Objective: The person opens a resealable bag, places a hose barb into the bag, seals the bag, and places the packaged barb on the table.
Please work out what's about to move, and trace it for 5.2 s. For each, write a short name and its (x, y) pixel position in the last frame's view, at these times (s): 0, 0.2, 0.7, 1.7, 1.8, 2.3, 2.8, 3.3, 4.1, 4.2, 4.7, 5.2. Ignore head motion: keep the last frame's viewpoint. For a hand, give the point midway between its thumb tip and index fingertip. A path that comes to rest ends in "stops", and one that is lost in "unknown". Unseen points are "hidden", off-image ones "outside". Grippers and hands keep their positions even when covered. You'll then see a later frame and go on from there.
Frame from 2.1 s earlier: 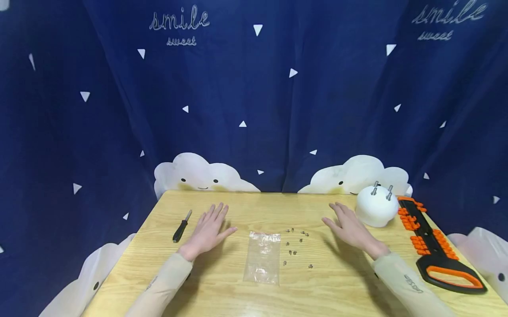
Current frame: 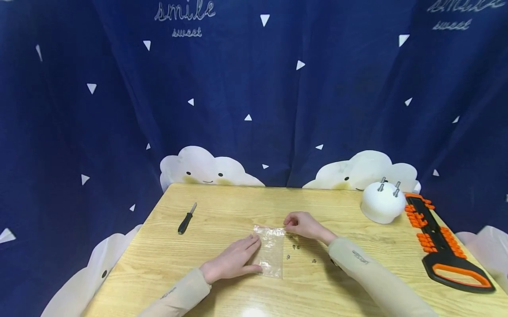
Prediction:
left hand: (263, 253) (263, 254) (263, 255) (262, 250) (261, 248) (263, 251) (264, 248) (262, 243) (265, 240) (265, 240) (267, 238) (267, 243)
right hand: (287, 227) (285, 229) (284, 231) (279, 234) (279, 236) (275, 235) (275, 240) stops

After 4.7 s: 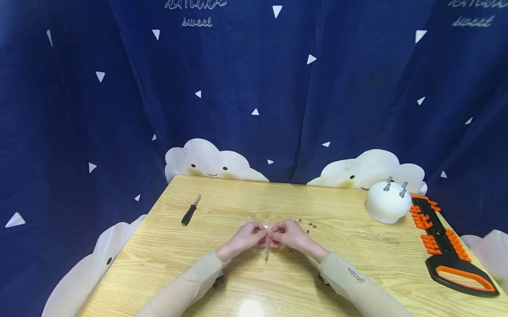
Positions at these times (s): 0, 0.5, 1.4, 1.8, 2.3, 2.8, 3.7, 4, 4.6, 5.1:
left hand: (270, 233) (271, 239) (272, 239) (271, 238) (269, 236) (262, 236) (256, 233) (261, 231) (270, 232) (271, 236)
right hand: (271, 236) (274, 236) (275, 235) (276, 236) (277, 235) (282, 232) (287, 234) (285, 233) (283, 232) (281, 233)

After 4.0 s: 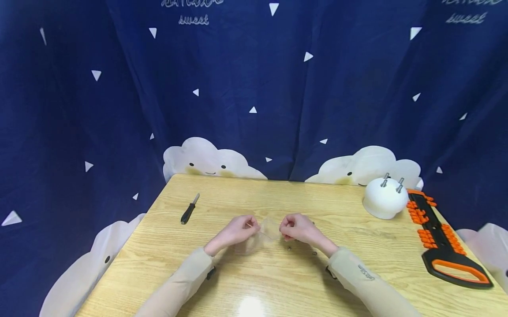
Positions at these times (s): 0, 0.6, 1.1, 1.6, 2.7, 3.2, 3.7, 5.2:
small metal hose barb: (313, 222) (313, 222) (313, 222) (313, 222) hidden hidden (313, 221) (294, 221)
left hand: (260, 228) (269, 229) (270, 233) (273, 233) (266, 239) stops
right hand: (284, 230) (282, 229) (280, 230) (279, 230) (294, 222) (314, 219) (316, 222) (297, 222)

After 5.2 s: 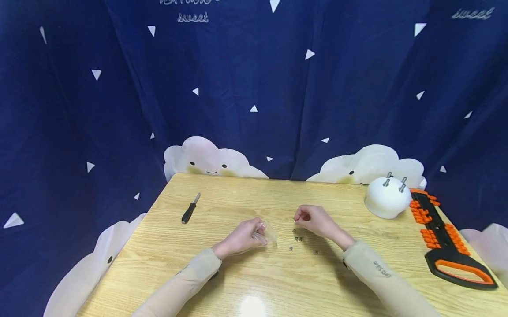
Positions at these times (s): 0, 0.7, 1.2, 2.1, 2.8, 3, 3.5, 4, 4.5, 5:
small metal hose barb: (295, 221) (278, 230) (268, 231) hidden hidden hidden hidden hidden hidden hidden
small metal hose barb: (310, 220) (310, 220) (310, 220) (310, 220) (310, 220) (310, 220) (310, 219) (308, 217) (299, 218) (284, 223)
right hand: (298, 222) (281, 229) (273, 229) (301, 218) (315, 219) (314, 220) (313, 220) (311, 217) (302, 217) (287, 223)

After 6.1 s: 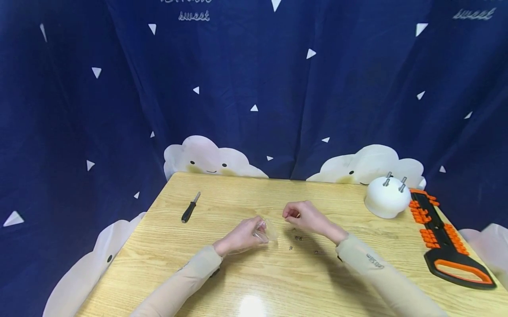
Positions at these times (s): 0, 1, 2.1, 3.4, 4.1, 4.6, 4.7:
small metal hose barb: (308, 227) (308, 227) (306, 226) (273, 223) hidden hidden hidden
right hand: (288, 218) (311, 225) (310, 225) (277, 221) (286, 215) (302, 213) (303, 213)

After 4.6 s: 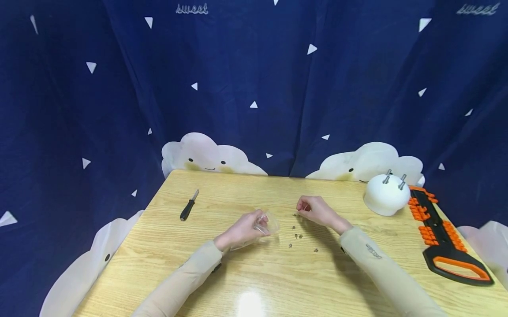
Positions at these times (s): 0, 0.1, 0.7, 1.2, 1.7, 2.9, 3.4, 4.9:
small metal hose barb: (299, 214) (299, 214) (300, 214) (300, 215) (295, 213) (275, 217) hidden hidden
right hand: (301, 211) (302, 211) (302, 213) (303, 213) (298, 212) (277, 216) (289, 207) (298, 214)

